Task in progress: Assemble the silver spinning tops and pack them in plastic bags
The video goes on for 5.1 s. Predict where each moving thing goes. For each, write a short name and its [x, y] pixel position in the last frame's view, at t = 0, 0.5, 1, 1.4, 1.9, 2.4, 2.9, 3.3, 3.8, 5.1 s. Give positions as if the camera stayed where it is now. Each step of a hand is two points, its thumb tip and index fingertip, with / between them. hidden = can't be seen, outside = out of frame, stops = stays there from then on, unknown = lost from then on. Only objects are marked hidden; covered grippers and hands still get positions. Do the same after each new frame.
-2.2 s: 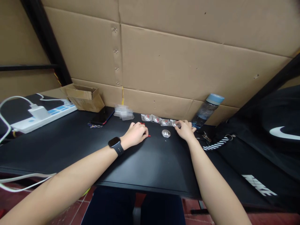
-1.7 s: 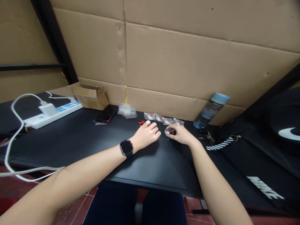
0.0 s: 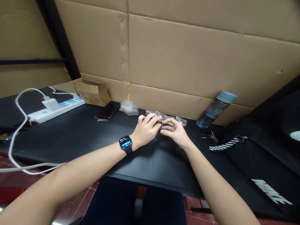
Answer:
silver spinning top disc: [161, 126] [161, 126] [161, 135] [161, 138] stops
small red peg: [160, 125] [161, 129] [162, 133] [161, 137] stops
silver spinning top disc: [170, 130] [170, 130] [170, 130] [171, 131] [170, 130] [166, 126] [161, 124] stops
small red peg: hidden hidden hidden hidden [150, 127] [152, 130] [159, 124] [158, 124] hidden [159, 124]
left hand: [159, 126]/[160, 126] [159, 127]/[160, 126] [162, 135]/[161, 132] [148, 125]/[149, 124] [150, 126]/[149, 128] [152, 128]/[150, 129] [158, 124]/[158, 124] stops
right hand: [162, 133]/[164, 125] [163, 129]/[162, 130] [165, 132]/[165, 134] [168, 136]/[166, 129] [171, 134]/[167, 128] [166, 131]/[164, 124] [161, 131]/[162, 119] [159, 130]/[162, 120] [158, 130]/[159, 123] [162, 126]/[161, 129]

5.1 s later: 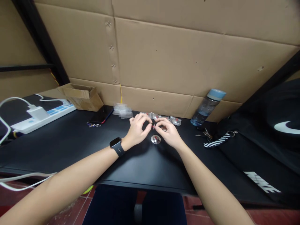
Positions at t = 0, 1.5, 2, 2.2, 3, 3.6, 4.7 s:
silver spinning top disc: [156, 139] [152, 127] [157, 123] [159, 122] [167, 133] [160, 141] hidden
small red peg: [156, 138] [149, 126] [153, 123] [155, 123] hidden hidden hidden
silver spinning top disc: [154, 125] [154, 127] [159, 123] [161, 122] [168, 132] [161, 140] hidden
small red peg: [153, 125] [156, 126] [161, 123] [163, 124] [170, 132] [160, 138] hidden
small clear plastic bag: hidden hidden [121, 107] [121, 109] [158, 135] [157, 138] [155, 126]
left hand: [151, 124]/[152, 124] [151, 125]/[151, 126] [134, 119]/[135, 116] [128, 117]/[128, 117] [157, 153]/[162, 147] [155, 160]/[165, 150] [149, 131]/[150, 125]
right hand: [155, 127]/[155, 130] [154, 126]/[155, 125] [157, 126]/[157, 118] [158, 126]/[159, 117] [168, 140]/[168, 135] [163, 146]/[160, 143] [161, 130]/[161, 134]

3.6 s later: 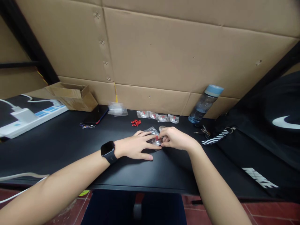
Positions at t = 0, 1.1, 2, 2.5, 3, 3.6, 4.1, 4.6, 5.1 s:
small clear plastic bag: [153, 137] [151, 125] [147, 130] [157, 118] [160, 114] stops
silver spinning top disc: hidden hidden hidden [163, 130] [163, 129] [149, 124] [147, 124] [147, 131] [148, 139]
small red peg: hidden hidden hidden hidden [134, 123] [147, 123] [145, 124] [149, 130] [148, 137]
left hand: [153, 160]/[162, 149] [146, 130]/[147, 124] [144, 128]/[142, 130] [136, 125]/[135, 123] [137, 124]/[135, 126] [146, 123]/[147, 125] [145, 125]/[147, 126] [136, 121]/[141, 118] [136, 125]/[137, 127]
right hand: [160, 146]/[158, 142] [158, 129]/[159, 132] [152, 131]/[150, 128] [162, 119]/[161, 115] [164, 134]/[160, 128] [149, 131]/[149, 118] [146, 130]/[150, 124] [151, 129]/[151, 133] [161, 135]/[159, 127]

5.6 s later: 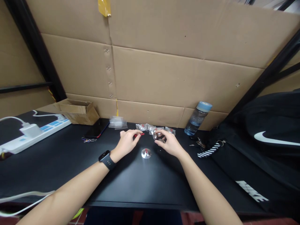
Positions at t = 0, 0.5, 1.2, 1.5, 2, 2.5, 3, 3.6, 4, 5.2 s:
silver spinning top disc: [146, 153] [146, 153] [146, 153] [146, 153] [146, 153] [144, 140] [147, 140] [151, 136] [160, 131] [155, 149]
small red peg: [146, 151] [146, 151] [146, 151] [146, 151] [144, 144] [142, 138] [144, 139] [147, 136] [156, 130] hidden
silver spinning top disc: [156, 136] [147, 136] [147, 137] [148, 138] [148, 146] [147, 143] [148, 140] [152, 136] [161, 131] [157, 148]
small red peg: [142, 134] [145, 136] [146, 138] [146, 138] [148, 143] [150, 142] [151, 140] [155, 137] [164, 131] [157, 147]
small clear plastic bag: hidden hidden hidden hidden hidden hidden hidden [118, 124] [141, 127] [151, 146]
left hand: [140, 135]/[143, 135] [145, 137]/[146, 138] [144, 138]/[146, 137] [145, 137]/[146, 138] [146, 143]/[146, 144] [142, 137]/[143, 139] [146, 140]/[146, 141] [127, 133]/[126, 131] [136, 135]/[143, 130] [150, 168]/[159, 160]
right hand: [156, 141]/[155, 134] [147, 143]/[148, 134] [146, 143]/[149, 137] [150, 138]/[147, 141] [150, 142]/[149, 143] [150, 142]/[149, 144] [149, 138]/[149, 135] [150, 140]/[150, 132] [159, 134]/[159, 126] [159, 154]/[154, 146]

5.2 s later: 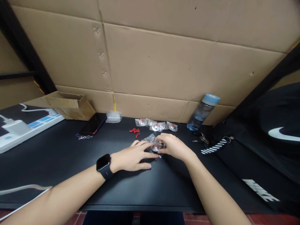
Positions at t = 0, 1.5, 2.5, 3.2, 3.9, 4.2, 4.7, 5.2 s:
small clear plastic bag: [152, 143] [148, 138] [156, 129] [158, 127] stops
silver spinning top disc: [162, 139] [162, 139] [162, 139] [162, 138] [146, 136] [147, 134] [148, 136] [148, 146]
small red peg: hidden hidden hidden [140, 135] [144, 135] [145, 135] [147, 136] [150, 145]
left hand: [151, 167]/[160, 158] [142, 137]/[144, 134] [141, 133]/[141, 132] [140, 136]/[139, 138] [146, 135]/[147, 136] [144, 135]/[146, 135] [146, 135]/[146, 136] [140, 137]/[143, 133]
right hand: [160, 151]/[155, 143] [153, 143]/[146, 138] [159, 133]/[159, 134] [162, 142]/[160, 135] [147, 143]/[147, 131] [147, 142]/[148, 133] [150, 136]/[149, 138] [152, 142]/[153, 145]

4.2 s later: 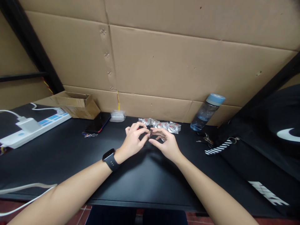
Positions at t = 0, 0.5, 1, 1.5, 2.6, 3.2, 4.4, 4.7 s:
silver spinning top disc: [150, 133] [152, 135] [152, 145] [151, 146] [151, 146] [149, 143] [150, 136] [154, 133]
small red peg: [149, 134] [150, 135] [154, 144] [151, 143] [151, 143] hidden [148, 135] [151, 134]
silver spinning top disc: hidden hidden hidden [165, 137] [152, 133] [154, 144] [152, 136] [156, 133]
small red peg: hidden hidden hidden [142, 130] [150, 132] hidden [154, 136] [159, 135]
left hand: [148, 134]/[149, 134] [149, 134]/[149, 135] [144, 136]/[146, 132] [142, 129]/[142, 131] [151, 133]/[151, 133] [152, 140]/[152, 139] [150, 133]/[150, 134] [126, 124]/[127, 120]
right hand: [150, 141]/[152, 132] [154, 135]/[152, 137] [155, 141]/[156, 144] [166, 141]/[164, 137] [154, 135]/[152, 137] [154, 138]/[153, 142] [153, 135]/[150, 129] [154, 138]/[153, 127]

